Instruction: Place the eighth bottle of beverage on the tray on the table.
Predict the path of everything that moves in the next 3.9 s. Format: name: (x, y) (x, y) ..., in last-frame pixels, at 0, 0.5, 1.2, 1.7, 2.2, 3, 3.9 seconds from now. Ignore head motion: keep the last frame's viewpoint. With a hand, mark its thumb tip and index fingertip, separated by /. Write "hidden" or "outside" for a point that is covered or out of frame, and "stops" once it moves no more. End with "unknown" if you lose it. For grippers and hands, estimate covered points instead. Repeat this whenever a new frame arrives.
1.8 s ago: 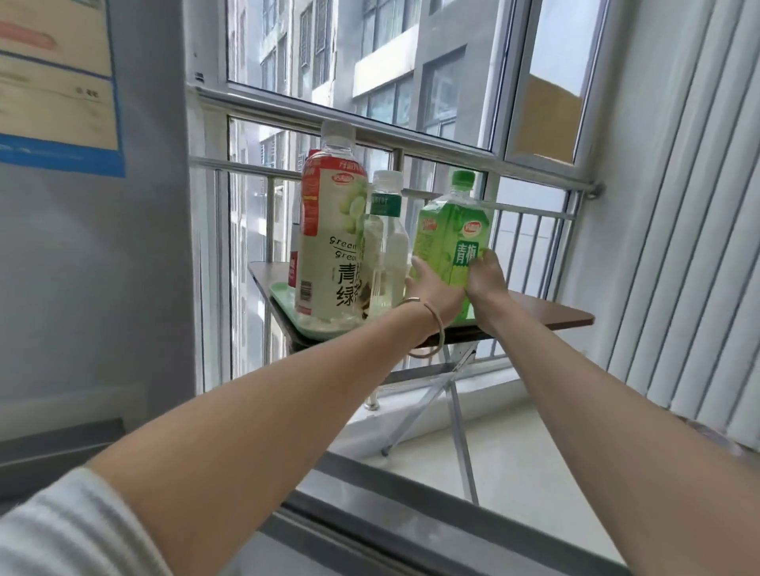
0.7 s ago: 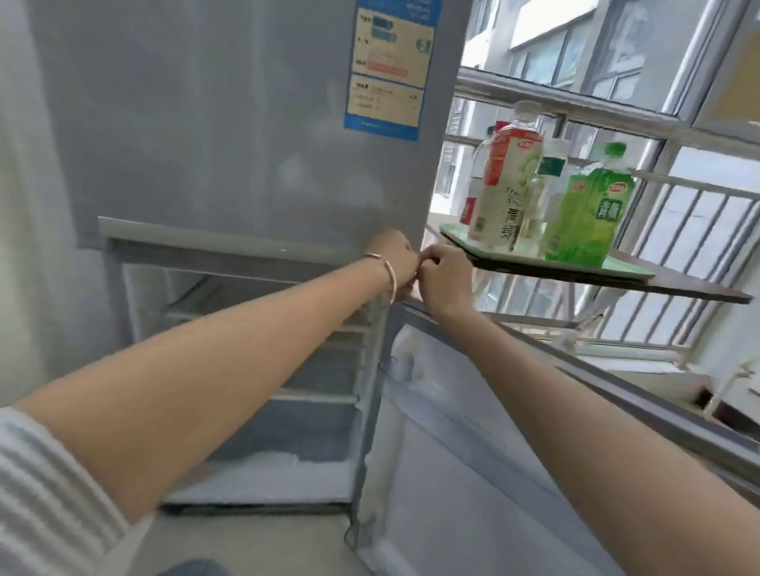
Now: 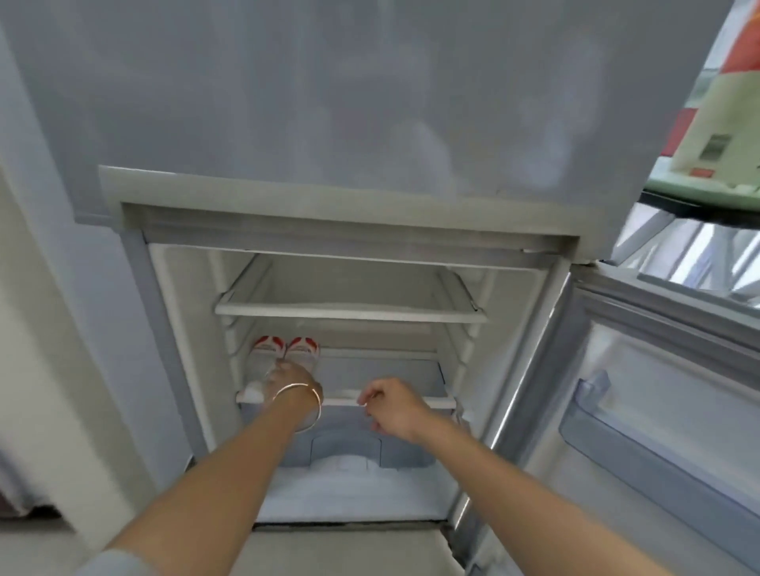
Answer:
clear water bottle with red label: (300, 356) (304, 359) (415, 405) outside outside outside outside
left hand: (313, 389)/(274, 371) (314, 386)/(306, 397) (469, 265)/(417, 274) unknown
right hand: (372, 400)/(359, 410) (399, 421)/(384, 428) (392, 455)/(403, 394) outside outside outside outside/(758, 226)

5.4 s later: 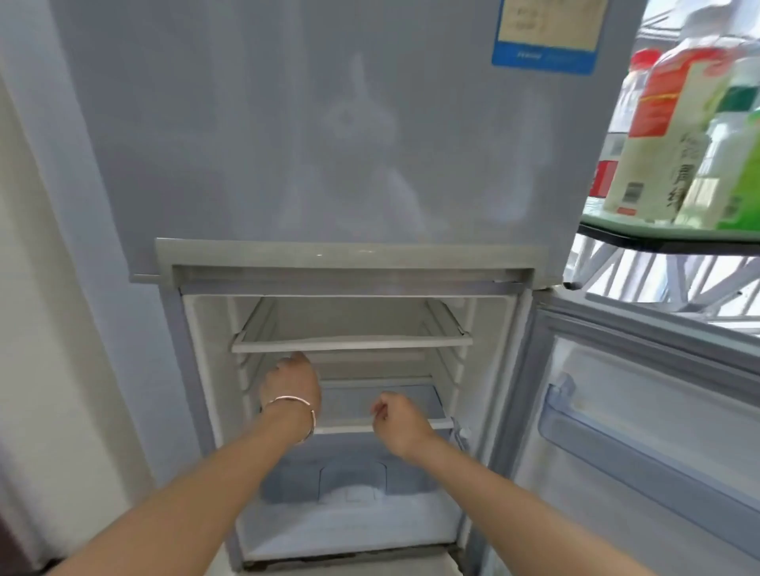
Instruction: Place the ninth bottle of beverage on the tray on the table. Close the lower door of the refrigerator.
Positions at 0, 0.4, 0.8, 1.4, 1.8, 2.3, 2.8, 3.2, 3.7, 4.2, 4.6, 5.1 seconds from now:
clear water bottle with red label: hidden (425, 450) outside outside outside outside outside outside stops
gray lower refrigerator door: (641, 469) (641, 469) (641, 469) (641, 469) (641, 469) (641, 469) (641, 469) (641, 469) (641, 469) (683, 552) outside outside
left hand: (297, 387)/(290, 366) (471, 305)/(436, 307) outside outside outside outside outside outside outside/(747, 317) outside/(727, 331) (759, 380)/(729, 351) (644, 465)/(575, 385)
right hand: (383, 420)/(369, 419) (416, 507)/(410, 402) outside outside outside outside outside outside outside outside outside (601, 452)/(601, 436)

